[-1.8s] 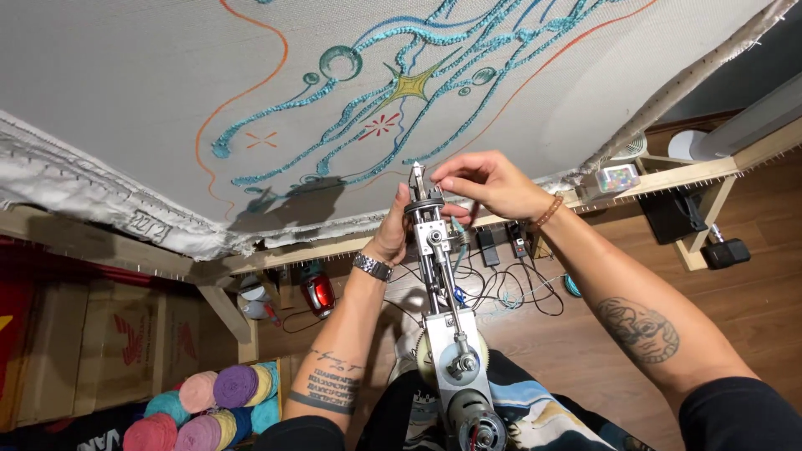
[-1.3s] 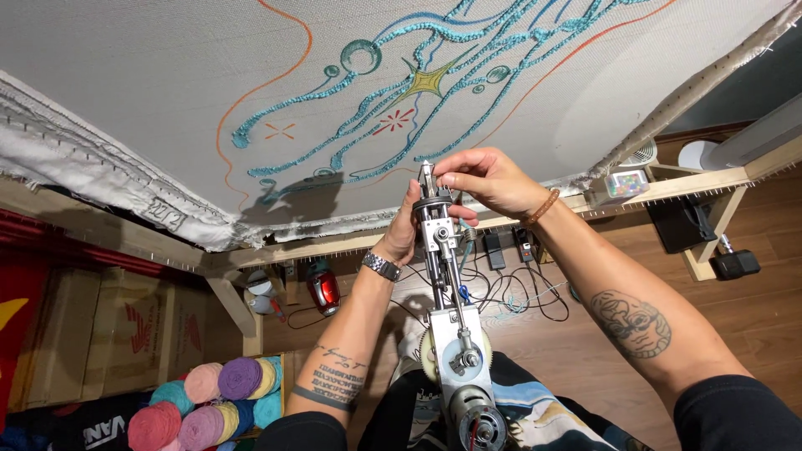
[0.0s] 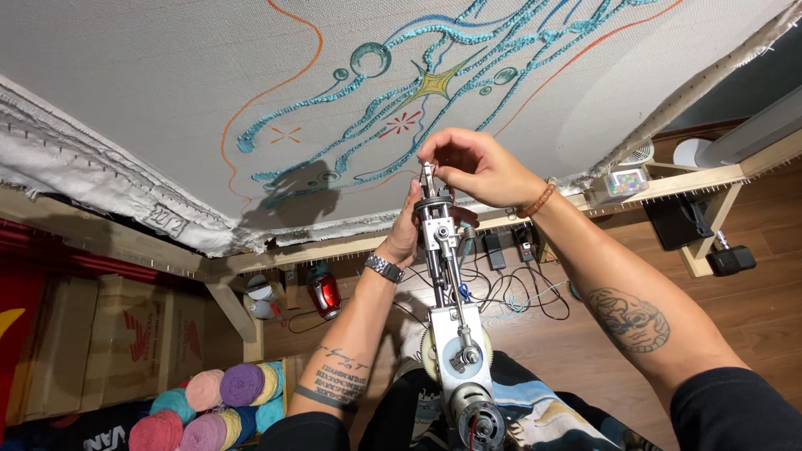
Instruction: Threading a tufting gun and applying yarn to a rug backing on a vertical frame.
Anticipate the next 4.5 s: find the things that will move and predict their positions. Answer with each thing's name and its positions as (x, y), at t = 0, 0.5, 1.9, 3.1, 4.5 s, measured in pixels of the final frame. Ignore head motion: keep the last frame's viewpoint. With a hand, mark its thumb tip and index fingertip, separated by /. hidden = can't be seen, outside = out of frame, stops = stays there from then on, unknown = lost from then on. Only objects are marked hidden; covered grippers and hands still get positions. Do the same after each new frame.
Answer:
turquoise yarn strand: hidden hidden (452, 208) (452, 216) (441, 192)
left hand: (411, 179)/(457, 191) (413, 181)/(456, 195) (400, 189)/(443, 186) (403, 187)/(442, 192) (401, 188)/(441, 179)
right hand: (436, 172)/(426, 161) (433, 181)/(424, 176) (460, 195)/(454, 176) (431, 194)/(422, 173) (463, 171)/(458, 174)

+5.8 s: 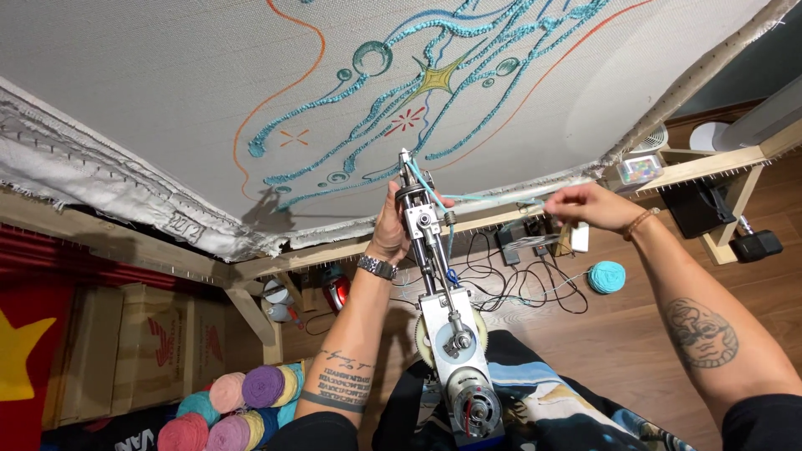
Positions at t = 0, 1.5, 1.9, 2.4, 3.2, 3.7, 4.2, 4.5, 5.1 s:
turquoise yarn strand: (466, 198) (447, 197) (442, 193) (438, 185) (420, 206) (424, 193) (463, 226) (479, 226) (500, 227)
wire threader with red charm: (536, 213) hidden hidden hidden (533, 152) (534, 146) (534, 138) stops
left hand: (389, 183)/(437, 195) (429, 187)/(452, 177) (422, 189)/(433, 187) (412, 192)/(421, 182) (412, 193)/(422, 179) (416, 188)/(426, 164) (407, 193)/(410, 162) (403, 192)/(408, 163) (392, 197)/(401, 189)
right hand: (550, 208)/(544, 215) (475, 199)/(471, 206) (458, 190)/(451, 194) (536, 139)/(526, 142) (581, 107)/(589, 107) (505, 140)/(507, 142) (516, 230)/(519, 251) (562, 227)/(558, 243) (608, 216)/(609, 228)

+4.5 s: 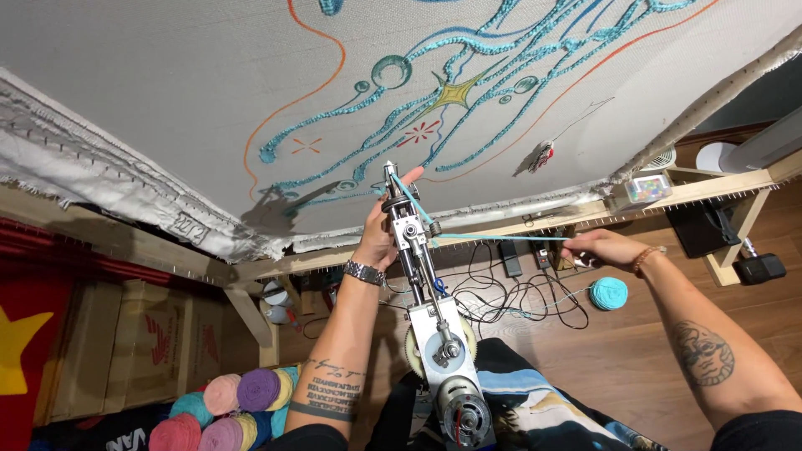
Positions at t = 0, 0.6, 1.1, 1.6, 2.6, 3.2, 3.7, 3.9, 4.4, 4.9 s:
silver and blue tufting gun: (436, 316) (435, 315) (443, 307) (445, 304) (424, 279) (432, 242) (474, 227) (491, 216) (528, 203) (553, 165)
turquoise yarn strand: (482, 237) (502, 237) (429, 203) (453, 230) (387, 192) (367, 190) (381, 164) (396, 148) (422, 115) (441, 62)
left hand: (410, 200)/(416, 171) (398, 204)/(407, 197) (379, 190)/(401, 196) (379, 187)/(403, 201) (344, 204)/(368, 221) (356, 225)/(375, 227) (372, 216)/(401, 215) (418, 223)/(416, 234) (451, 195)/(425, 221) (466, 174)/(455, 162)
right hand: (565, 243)/(560, 258) (611, 233)/(611, 245) (456, 248)/(438, 220) (474, 256)/(469, 263) (485, 378)/(458, 338) (461, 291)/(473, 274) (492, 279)/(503, 278) (506, 274)/(514, 276) (543, 276)/(546, 274) (570, 255)/(565, 229)

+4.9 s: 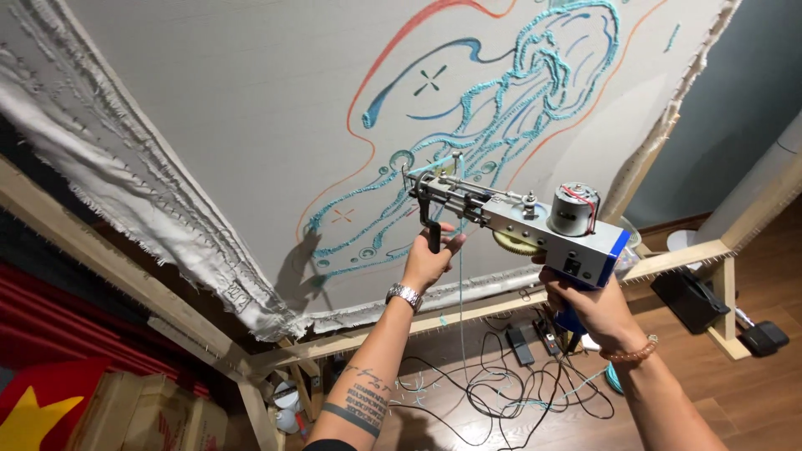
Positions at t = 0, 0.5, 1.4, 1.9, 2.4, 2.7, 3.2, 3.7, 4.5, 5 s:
silver and blue tufting gun: (524, 225) (497, 217) (494, 206) (492, 200) (488, 193) (470, 185) (445, 185) (442, 184) (444, 179) (451, 180)
turquoise yarn strand: (439, 165) (413, 154) (427, 134) (428, 128) (425, 124) (417, 114) (419, 117) (416, 115) (419, 107) (418, 98)
left hand: (463, 239)/(453, 233) (431, 216)/(440, 214) (440, 206)/(444, 216) (436, 198)/(443, 209) (434, 193)/(440, 206) (422, 182)/(430, 194) (394, 174)/(387, 182) (384, 168)/(376, 172) (382, 162)/(374, 167) (390, 163)/(380, 172)
right hand: (547, 283)/(540, 266) (512, 270)/(513, 259) (500, 267)/(497, 257) (496, 262)/(489, 251) (487, 257)/(481, 245) (465, 245)/(467, 238) (440, 245)/(442, 241) (437, 242)/(438, 246) (436, 237)/(436, 228) (441, 239)/(443, 223)

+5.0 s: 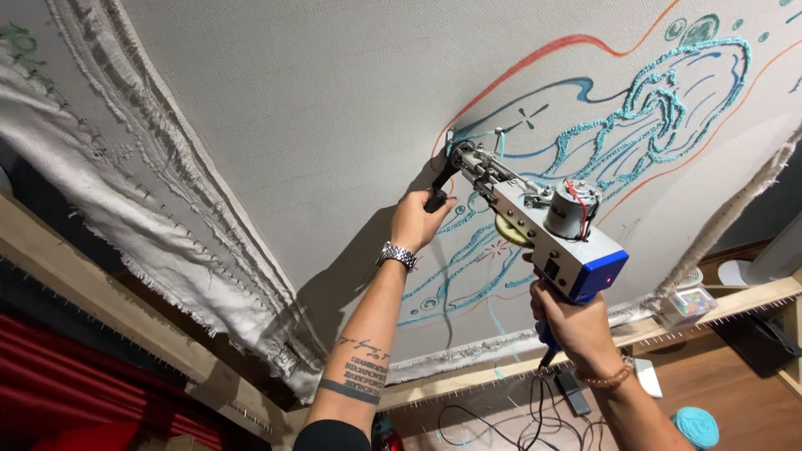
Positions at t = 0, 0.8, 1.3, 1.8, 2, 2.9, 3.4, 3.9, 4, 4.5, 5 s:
silver and blue tufting gun: (531, 222) (609, 230) (620, 232) (626, 240) (623, 238) (619, 242) (617, 242) (615, 240) (615, 241) (612, 243) (613, 248)
turquoise yarn strand: (496, 138) (521, 143) (528, 134) (545, 152) (542, 153) (540, 161) (540, 162) (539, 164) (540, 164) (534, 163) (532, 172)
left hand: (457, 201)/(442, 209) (530, 233)/(535, 235) (519, 224)/(513, 228) (441, 170)/(450, 178) (444, 175)/(451, 177) (448, 181)/(445, 185) (470, 195)/(458, 204) (454, 176)/(450, 175) (465, 192)/(462, 193) (457, 172)/(449, 173) (440, 149)/(434, 151)
right hand: (532, 287)/(530, 269) (634, 314)/(622, 292) (641, 315)/(628, 289) (646, 321)/(632, 288) (645, 322)/(629, 288) (639, 324)/(631, 298) (638, 324)/(631, 303) (637, 322)/(631, 301) (636, 321)/(629, 297) (637, 321)/(636, 311) (642, 330)/(626, 298)

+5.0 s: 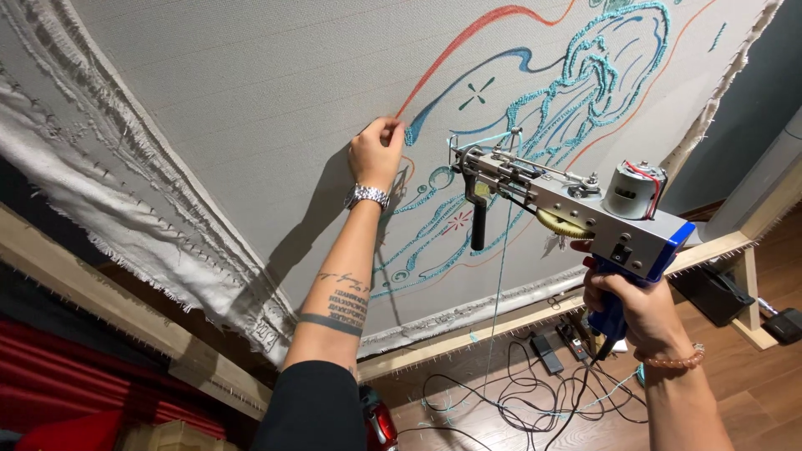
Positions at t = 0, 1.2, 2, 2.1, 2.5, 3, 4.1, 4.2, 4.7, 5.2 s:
silver and blue tufting gun: (568, 205) (565, 229) (567, 226) (567, 225) (565, 220) (528, 219) (523, 242) (527, 246) (561, 254) (573, 263)
turquoise yarn strand: (489, 139) (453, 171) (456, 171) (456, 171) (459, 185) (427, 202) (435, 217) (436, 220) (471, 212) (485, 229)
left hand: (403, 124)/(398, 127) (482, 232)/(488, 238) (483, 232)/(494, 232) (478, 240)/(493, 231) (455, 240)/(486, 234) (459, 255)/(469, 253) (458, 277)/(460, 272) (460, 275)/(463, 272) (380, 242)/(410, 229) (463, 237)/(461, 233)
right hand: (596, 279)/(582, 252) (607, 291)/(598, 284) (608, 285)/(590, 270) (608, 283)/(591, 271) (628, 248)/(567, 240) (688, 235)/(607, 226) (598, 266)/(576, 269) (578, 271)/(563, 272) (583, 289)/(581, 293) (607, 296)/(605, 294)

